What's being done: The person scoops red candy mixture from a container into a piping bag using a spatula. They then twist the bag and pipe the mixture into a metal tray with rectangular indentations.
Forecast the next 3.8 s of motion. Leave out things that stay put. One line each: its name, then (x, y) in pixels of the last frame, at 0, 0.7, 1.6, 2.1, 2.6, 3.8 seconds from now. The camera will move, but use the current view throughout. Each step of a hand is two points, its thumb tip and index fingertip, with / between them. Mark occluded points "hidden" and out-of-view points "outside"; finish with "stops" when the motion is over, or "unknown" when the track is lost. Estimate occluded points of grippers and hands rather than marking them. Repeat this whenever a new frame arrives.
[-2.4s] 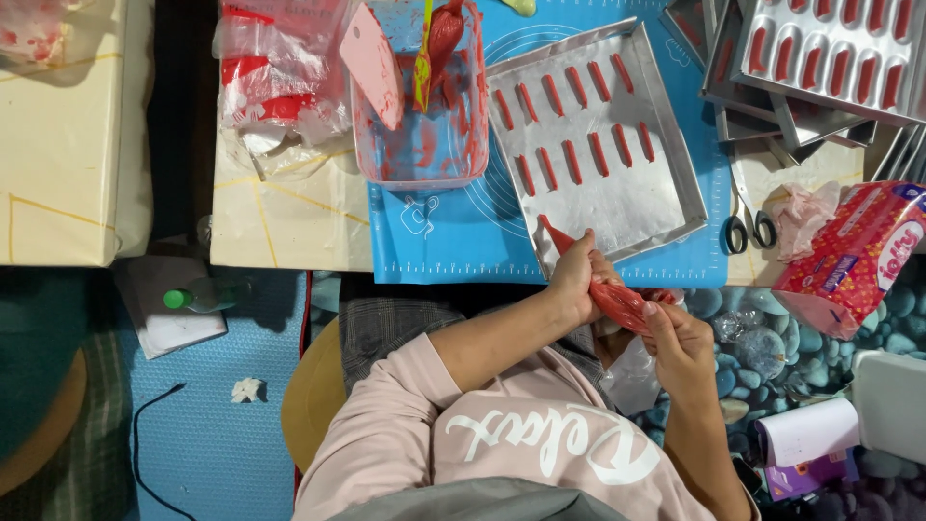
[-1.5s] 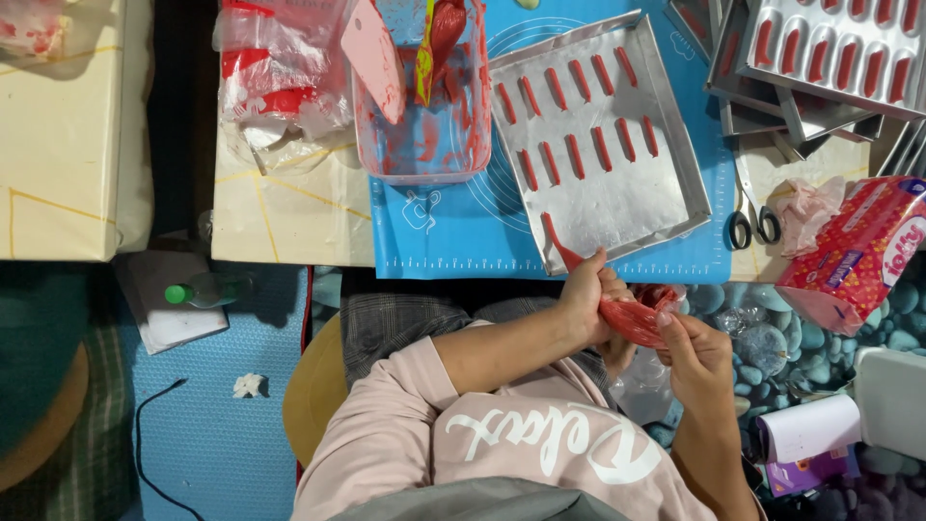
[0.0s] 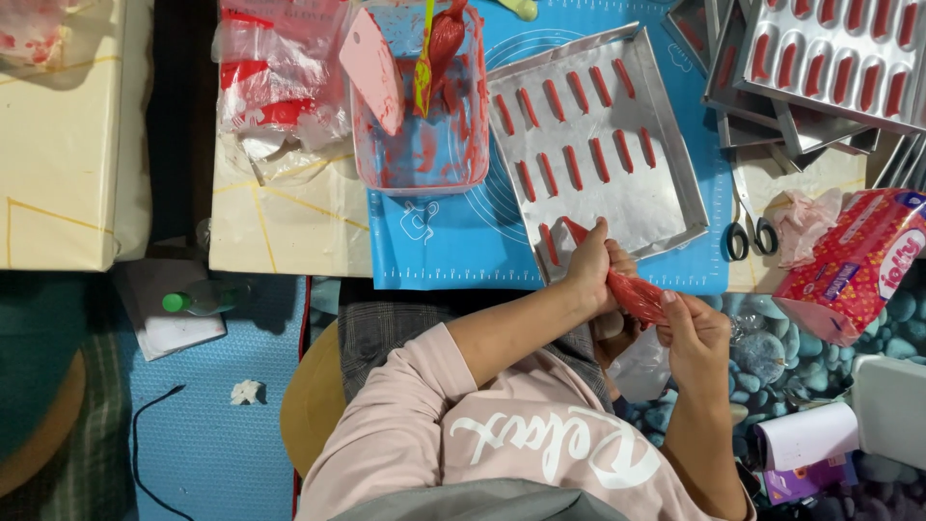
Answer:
piping bag of red mixture: (631, 294) (642, 312) (643, 315) (661, 301) (652, 288) (664, 311)
left hand: (603, 220)/(605, 251) (612, 235)/(613, 269) (611, 258)/(613, 285) (635, 222)/(635, 256) (623, 215)/(630, 243) (638, 249)/(634, 278)
right hand: (670, 293)/(656, 322) (683, 306)/(664, 328) (679, 304)/(664, 331) (709, 309)/(698, 339) (695, 286)/(686, 323) (710, 302)/(688, 310)

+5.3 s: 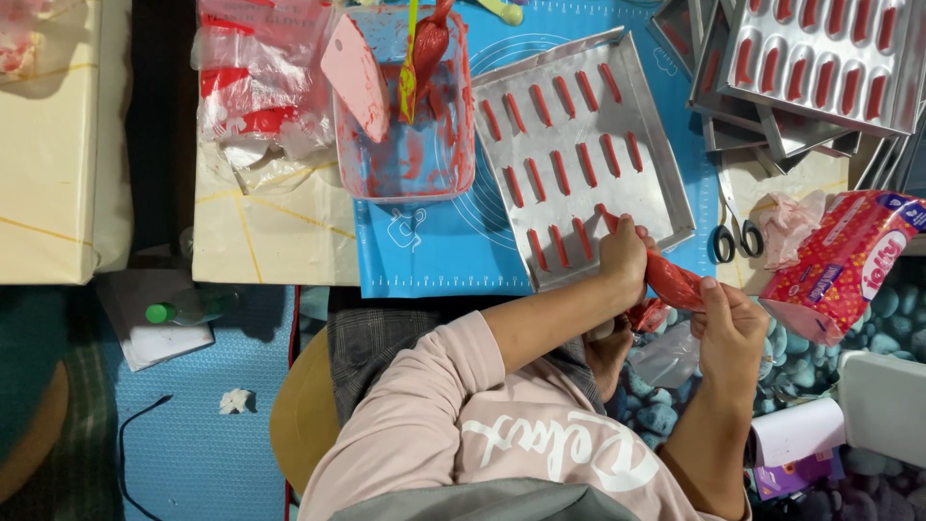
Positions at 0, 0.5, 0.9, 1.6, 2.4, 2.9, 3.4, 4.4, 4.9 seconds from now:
piping bag of red mixture: (666, 278) (676, 292) (681, 301) (698, 295) (687, 268) (700, 288) (701, 291) (712, 257) (718, 270)
left hand: (628, 217)/(640, 236) (638, 239)/(648, 250) (641, 248)/(651, 260) (651, 232)/(674, 247) (648, 214)/(662, 221) (660, 236)/(672, 238) (657, 241)/(672, 247) (663, 207)/(678, 208) (673, 222)/(688, 217)
right hand: (712, 279)/(710, 321) (727, 291)/(729, 336) (730, 299)/(714, 330) (758, 306)/(738, 325) (738, 272)/(714, 276) (754, 293)/(742, 326) (756, 296)/(745, 331) (765, 262)/(755, 296) (775, 273)/(770, 313)

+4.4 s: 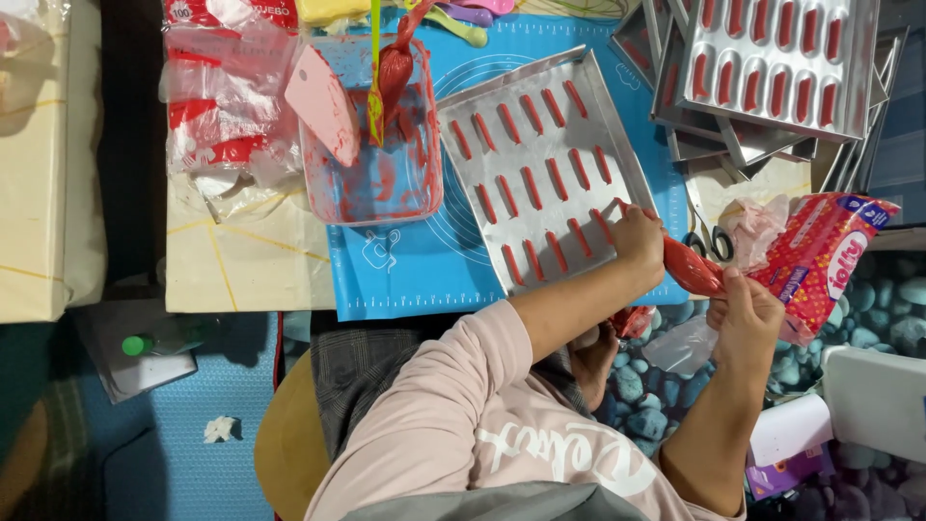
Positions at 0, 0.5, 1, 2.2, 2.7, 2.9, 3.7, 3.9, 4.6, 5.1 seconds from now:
piping bag of red mixture: (684, 263) (691, 276) (697, 286) (429, 214) (358, 150) (333, 134) (330, 183) (335, 183) (318, 190) (318, 190)
flat metal baking tray: (547, 174) (547, 174) (547, 174) (547, 174) (547, 174) (550, 184) (545, 154) (531, 139) stops
left hand: (636, 215)/(650, 216) (646, 230)/(660, 224) (645, 237)/(663, 240) (447, 177)/(411, 122) (360, 171)/(367, 147) (341, 157)/(347, 109) (318, 198)/(316, 168) (325, 199)/(326, 167) (283, 229)/(247, 193) (296, 231)/(259, 216)
right hand: (735, 267)/(727, 301) (745, 277)/(742, 317) (755, 287)/(745, 323) (472, 333)/(472, 273) (661, 212)/(662, 197) (658, 211)/(651, 208) (637, 197)/(636, 199) (624, 193)/(618, 193) (651, 187)/(628, 190) (652, 189)/(629, 194)

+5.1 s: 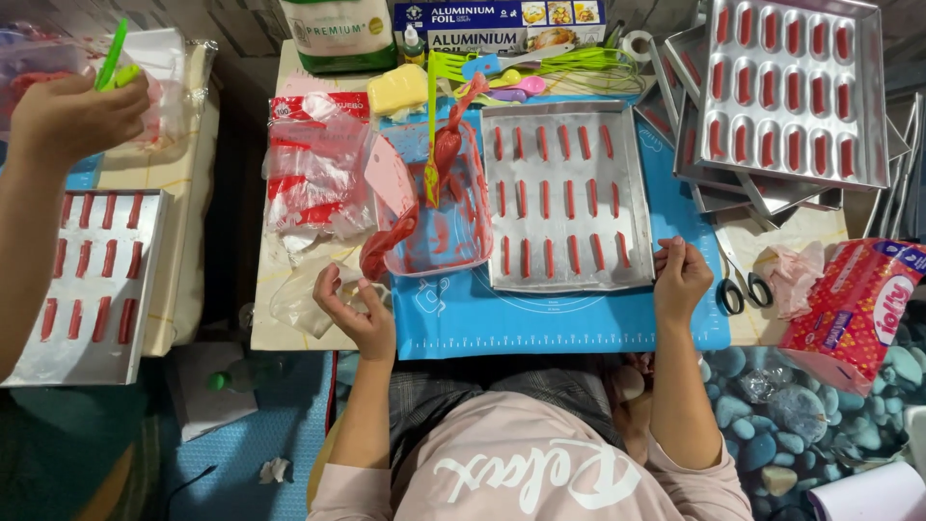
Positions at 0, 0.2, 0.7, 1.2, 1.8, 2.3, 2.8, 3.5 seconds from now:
left hand: (363, 279)/(334, 267) (364, 279)/(336, 267) (364, 279)/(339, 265) (356, 280)/(344, 272) (357, 288)/(376, 300) (356, 278)/(358, 279) (356, 278)/(357, 281) (339, 293)/(348, 284)
right hand: (680, 238)/(659, 244) (681, 240)/(659, 245) (680, 241)/(659, 245) (683, 246)/(679, 237) (702, 260)/(742, 233) (715, 253)/(723, 235) (700, 255)/(725, 234) (794, 262)/(776, 239)

